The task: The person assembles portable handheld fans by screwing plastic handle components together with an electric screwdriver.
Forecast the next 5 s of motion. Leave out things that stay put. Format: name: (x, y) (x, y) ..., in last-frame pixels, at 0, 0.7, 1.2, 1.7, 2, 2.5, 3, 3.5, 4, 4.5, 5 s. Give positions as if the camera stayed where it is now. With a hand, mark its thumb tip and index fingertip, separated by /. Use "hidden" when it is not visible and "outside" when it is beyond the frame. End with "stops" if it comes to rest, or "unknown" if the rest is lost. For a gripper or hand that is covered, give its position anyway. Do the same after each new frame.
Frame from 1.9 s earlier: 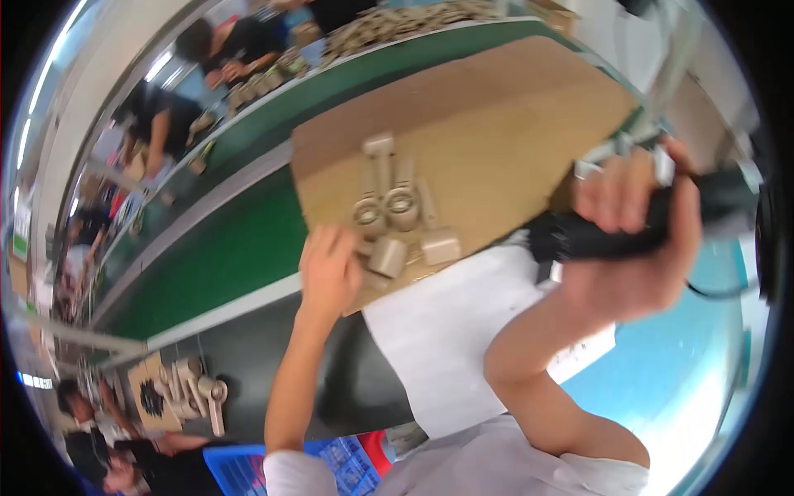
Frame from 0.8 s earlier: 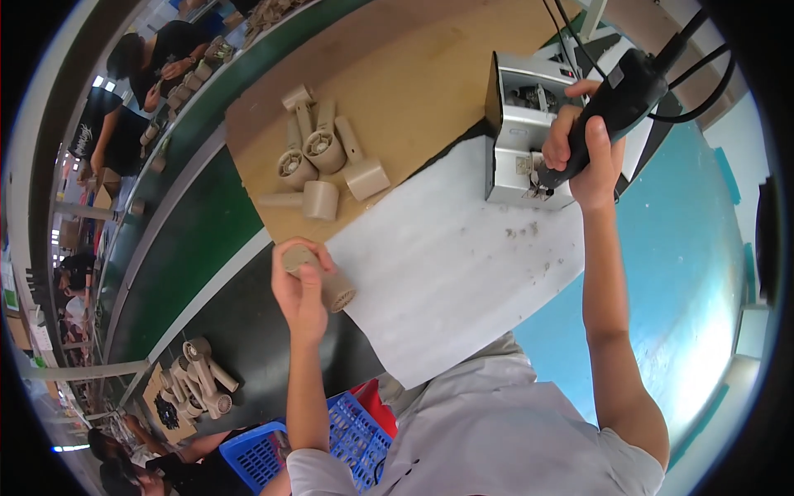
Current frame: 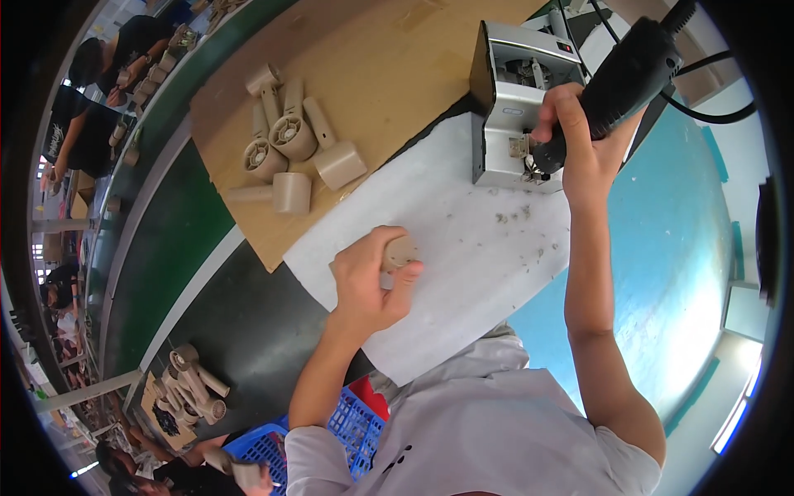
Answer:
black electric screwdriver: (610, 97) (635, 122) (624, 107) (557, 254) (519, 249) (497, 256) (598, 195) (622, 124) (560, 234) (524, 247) (637, 133)
beige handheld fan: (395, 257) (389, 254) (386, 248) (374, 268) (368, 272) (368, 275) (377, 274) (382, 270) (374, 274) (369, 279) (199, 298)
left hand: (422, 259)/(402, 243) (422, 257)/(404, 245) (425, 253)/(407, 242) (445, 268)/(422, 250) (445, 271)/(421, 251) (445, 272)/(421, 252) (439, 276)/(422, 259) (440, 273)/(419, 259) (441, 275)/(418, 259) (437, 278)/(413, 264) (241, 208)/(239, 185)
right hand: (564, 93)/(593, 69) (582, 104)/(617, 77) (572, 94)/(602, 74) (601, 232)/(632, 165) (547, 223)/(577, 148) (526, 235)/(545, 174) (592, 162)/(625, 114) (573, 100)/(602, 84) (590, 206)/(610, 142) (525, 227)/(569, 151) (591, 107)/(628, 78)

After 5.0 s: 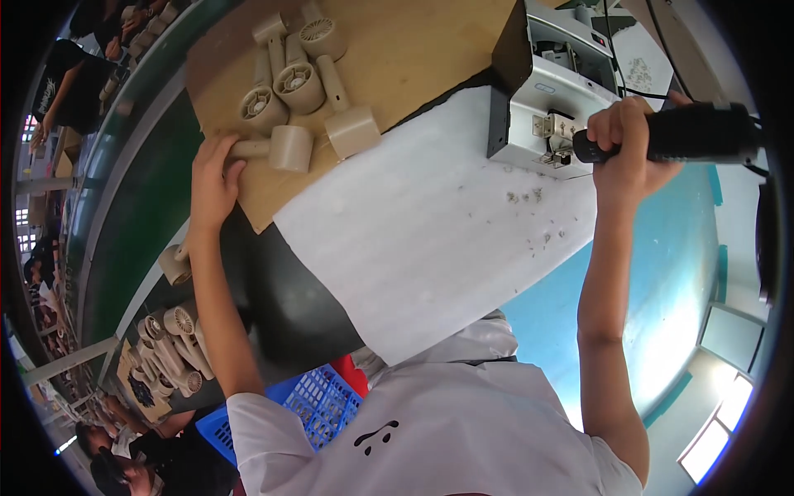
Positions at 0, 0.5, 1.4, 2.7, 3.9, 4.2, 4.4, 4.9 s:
black electric screwdriver: (667, 136) (652, 118) (577, 234) (606, 226) (648, 105) (644, 207) (619, 241) (587, 239)
beige handheld fan: (278, 149) (297, 192) (395, 247) (389, 245) (249, 233) stops
beige handheld fan: (349, 120) (349, 120) (349, 120) (349, 120) (347, 121) (379, 175) (385, 226) (393, 244)
left hand: (232, 163)/(233, 137) (291, 171)/(293, 150) (456, 252)/(446, 225) (437, 244)/(435, 223) (356, 76)/(342, 71) (432, 168)/(404, 139) (447, 227)/(424, 202) (463, 252)/(438, 224)
right hand: (627, 101)/(665, 83) (604, 91)/(633, 71) (593, 217)/(647, 148) (617, 198)/(674, 146) (599, 82)/(631, 73) (642, 176)/(670, 138) (654, 221)/(695, 175) (593, 214)/(656, 156)

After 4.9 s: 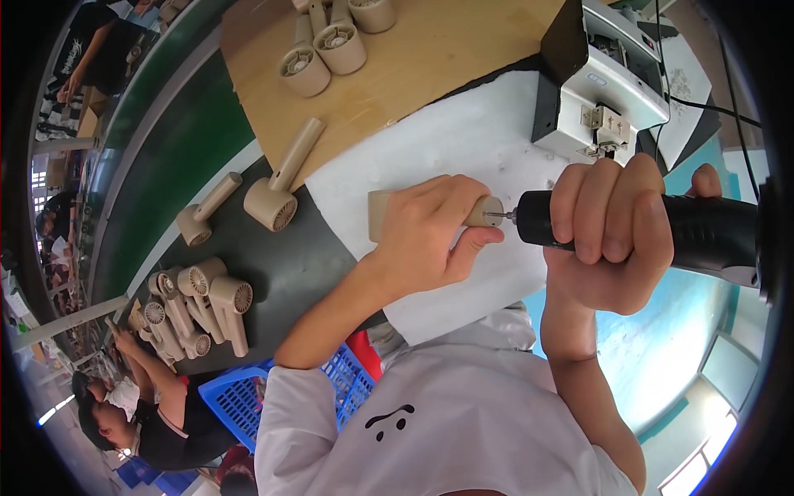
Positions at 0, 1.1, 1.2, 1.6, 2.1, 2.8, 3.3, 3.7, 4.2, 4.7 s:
black electric screwdriver: (643, 228) (674, 193) (665, 221) (642, 219) (714, 173) (691, 120) (652, 221) (642, 219) (703, 153) (672, 155)
beige handheld fan: (434, 215) (446, 211) (444, 213) (436, 217) (334, 235) (245, 252) stops
beige handheld fan: (304, 64) (304, 64) (304, 64) (304, 64) (304, 64) (360, 109) (443, 215) (443, 219) (439, 217) (446, 215)
left hand: (502, 232)/(481, 200) (501, 223)/(487, 201) (502, 226)/(487, 203) (501, 224)/(485, 207) (267, 101)/(251, 95) (368, 88)/(370, 91) (494, 233)/(485, 200) (496, 236)/(490, 206) (488, 231)/(483, 206) (494, 226)/(486, 202)
right hand: (648, 204)/(711, 156) (669, 153)/(700, 131) (682, 190)/(719, 154) (656, 192)/(703, 155) (699, 135)/(733, 124) (653, 93)/(682, 85) (673, 202)/(714, 151) (662, 203)/(709, 158) (671, 107)/(694, 112) (641, 125)/(670, 106)

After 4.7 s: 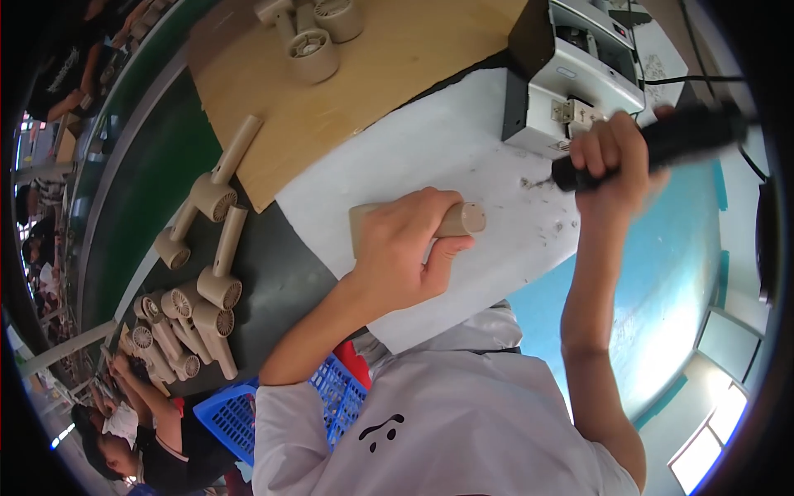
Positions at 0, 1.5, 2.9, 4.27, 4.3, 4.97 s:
black electric screwdriver: (651, 145) (671, 171) (636, 229) (650, 144) (652, 165) (624, 207)
beige handheld fan: (416, 224) (266, 216) (253, 240) stops
beige handheld fan: (278, 16) (278, 16) (425, 223) (421, 212) (422, 214) (416, 223)
left hand: (467, 231)/(457, 207) (318, 159)/(295, 184) (475, 241)/(475, 210) (469, 224)/(458, 199) (470, 224)/(459, 198) (472, 228)/(465, 209)
right hand: (616, 116)/(647, 94) (654, 140)/(692, 119) (670, 212)/(707, 159) (621, 113)/(643, 92) (634, 130)/(661, 105) (638, 182)/(681, 136)

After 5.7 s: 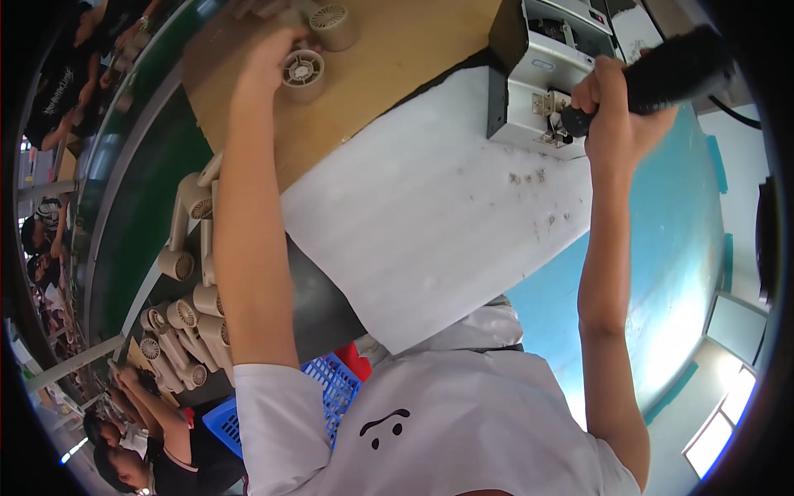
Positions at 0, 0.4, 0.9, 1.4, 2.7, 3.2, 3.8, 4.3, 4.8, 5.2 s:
black electric screwdriver: (648, 84) (650, 194) (597, 198) (581, 195) (641, 91) (613, 188) (628, 161) (666, 98) (648, 88) (664, 207)
beige handheld fan: (286, 228) (244, 232) stops
beige handheld fan: (301, 66) (412, 205) (409, 222) (407, 226) (405, 223) (403, 229) (295, 223) (286, 245) stops
beige handheld fan: (329, 25) (329, 25) (329, 25) (329, 25) (329, 25) (329, 25) (329, 25) (335, 19) (357, 34) (415, 223)
left hand: (300, 29)/(303, 36) (445, 210)/(425, 193) (460, 235)/(442, 215) (462, 239)/(446, 218) (460, 235)/(436, 219) (459, 236)/(438, 220) (360, 185)/(337, 182) (322, 8)/(303, 23) outside (484, 229)/(467, 207)
right hand: (598, 61)/(628, 57) (665, 165)/(705, 130) (623, 192)/(668, 131) (615, 184)/(654, 127) (601, 60)/(619, 74) (623, 161)/(660, 119) (591, 142)/(633, 94) (613, 70)/(646, 60) (598, 68)/(624, 58) (700, 184)/(724, 147)

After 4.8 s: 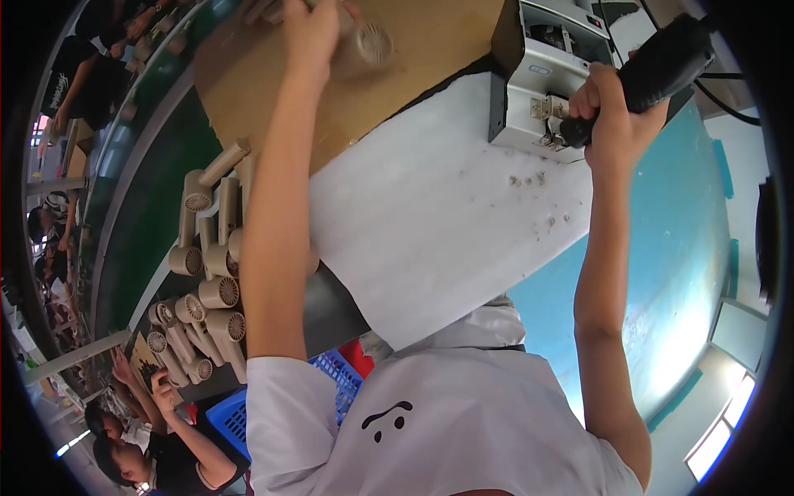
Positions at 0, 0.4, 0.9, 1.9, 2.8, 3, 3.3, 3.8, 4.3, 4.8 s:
black electric screwdriver: (639, 84) (651, 202) (598, 208) (650, 106) (647, 100) (640, 92) (632, 85) (619, 194) (609, 167) (652, 174)
beige handheld fan: (355, 42) (408, 222) (409, 235) (414, 223) (412, 221) (413, 221) (413, 220) (417, 228) (375, 237) (265, 249)
left hand: outside (479, 229)/(462, 207) (493, 245)/(464, 216) (467, 224)/(459, 207) (473, 225)/(457, 203) (469, 221)/(454, 204) (472, 223)/(456, 203) (474, 231)/(461, 210) (429, 208)/(412, 194) (262, 73)/(250, 34)
right hand: (587, 67)/(614, 55) (689, 176)/(711, 137) (605, 191)/(656, 125) (601, 76)/(633, 66) (603, 64)/(627, 67) (598, 61)/(615, 72) (580, 67)/(600, 64) (625, 168)/(660, 127) (583, 153)/(630, 97) (618, 167)/(658, 113)

